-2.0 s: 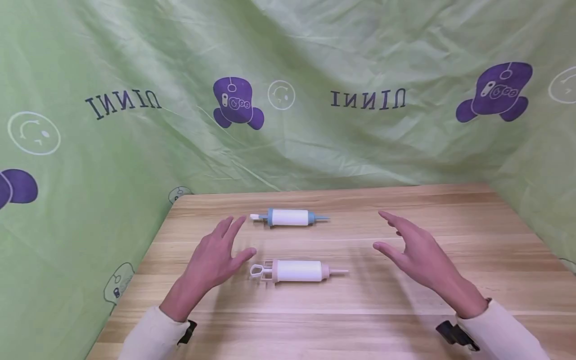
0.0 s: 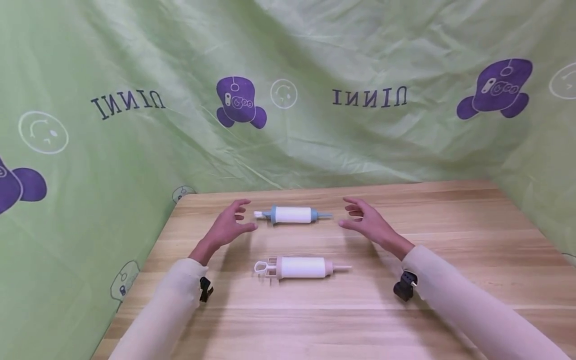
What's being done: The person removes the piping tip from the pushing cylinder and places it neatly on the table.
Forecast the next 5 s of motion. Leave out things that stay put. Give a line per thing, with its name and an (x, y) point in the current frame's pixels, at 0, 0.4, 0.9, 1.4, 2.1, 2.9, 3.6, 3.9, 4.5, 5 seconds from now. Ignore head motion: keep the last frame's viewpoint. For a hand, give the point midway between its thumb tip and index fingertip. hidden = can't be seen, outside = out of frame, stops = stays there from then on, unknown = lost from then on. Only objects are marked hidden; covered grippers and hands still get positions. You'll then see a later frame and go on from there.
blue piping tip with collar: (318, 216) (318, 216) (318, 216) (318, 216) (318, 216) (318, 216) (317, 216) (319, 217) (323, 214) (330, 217)
left hand: (252, 214) (256, 215) (262, 215) (263, 212) (266, 212) (273, 213) (276, 216) (276, 216) (278, 214) (282, 215)
right hand: (343, 210) (334, 213) (330, 212) (323, 211) (315, 212) (316, 215) (316, 217) (317, 217) (321, 216) (327, 217)

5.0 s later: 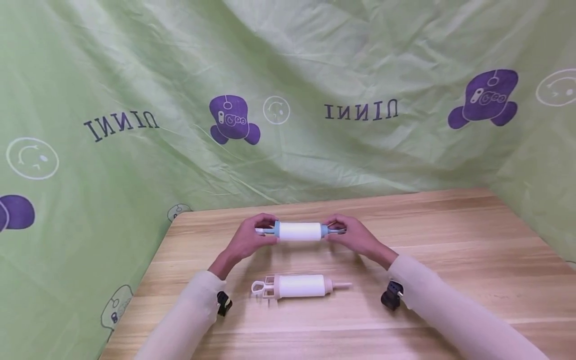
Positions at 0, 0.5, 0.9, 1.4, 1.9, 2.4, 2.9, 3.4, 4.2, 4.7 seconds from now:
white and blue piping cylinder: (299, 231) (307, 235) (309, 237) (311, 246) (312, 250) (310, 251) (310, 248) (308, 249) stops
blue piping tip with collar: (328, 231) (339, 234) (343, 236) (344, 246) (347, 247) (346, 247) (345, 246) stops
left hand: (279, 231) (285, 235) (286, 238) (287, 248) (290, 254) (287, 253) (286, 251) (284, 252) stops
right hand: (325, 232) (336, 236) (339, 238) (341, 243) (343, 248) (341, 250) (343, 246) stops

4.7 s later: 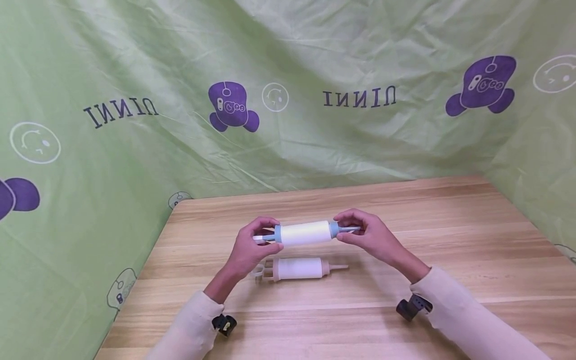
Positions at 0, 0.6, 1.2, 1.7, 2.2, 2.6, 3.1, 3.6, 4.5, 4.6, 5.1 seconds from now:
white and blue piping cylinder: (303, 233) (304, 234) (304, 236) (305, 236) (304, 237) (304, 236) (304, 237) (303, 236) (297, 230) (296, 230) (287, 225)
left hand: (280, 236) (281, 238) (282, 239) (283, 241) (281, 241) (281, 240) (281, 240) (280, 240) (275, 235) (274, 235) (266, 230)

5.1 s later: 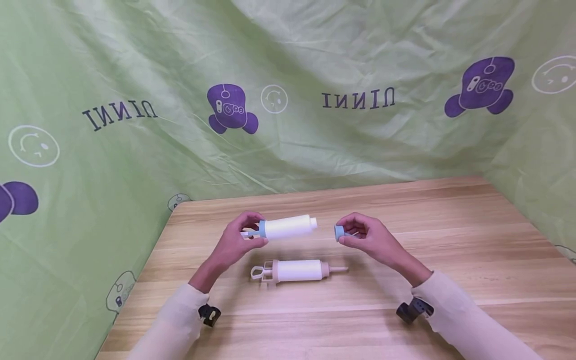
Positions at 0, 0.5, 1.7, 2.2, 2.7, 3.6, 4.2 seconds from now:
white and blue piping cylinder: (286, 227) (277, 222) (268, 219) (266, 217) (264, 220) stops
left hand: (265, 232) (256, 229) (249, 225) (246, 224) (245, 225) stops

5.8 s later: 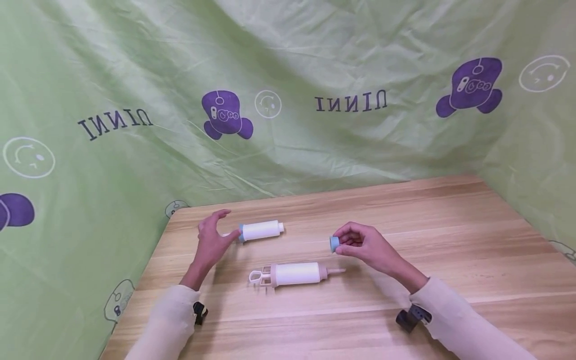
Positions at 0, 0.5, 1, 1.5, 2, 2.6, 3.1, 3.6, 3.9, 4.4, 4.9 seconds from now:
left hand: (234, 222) (261, 222) (292, 232) (309, 238) (318, 242) (322, 244) (324, 246) (325, 246) (325, 246) (321, 243) (320, 243)

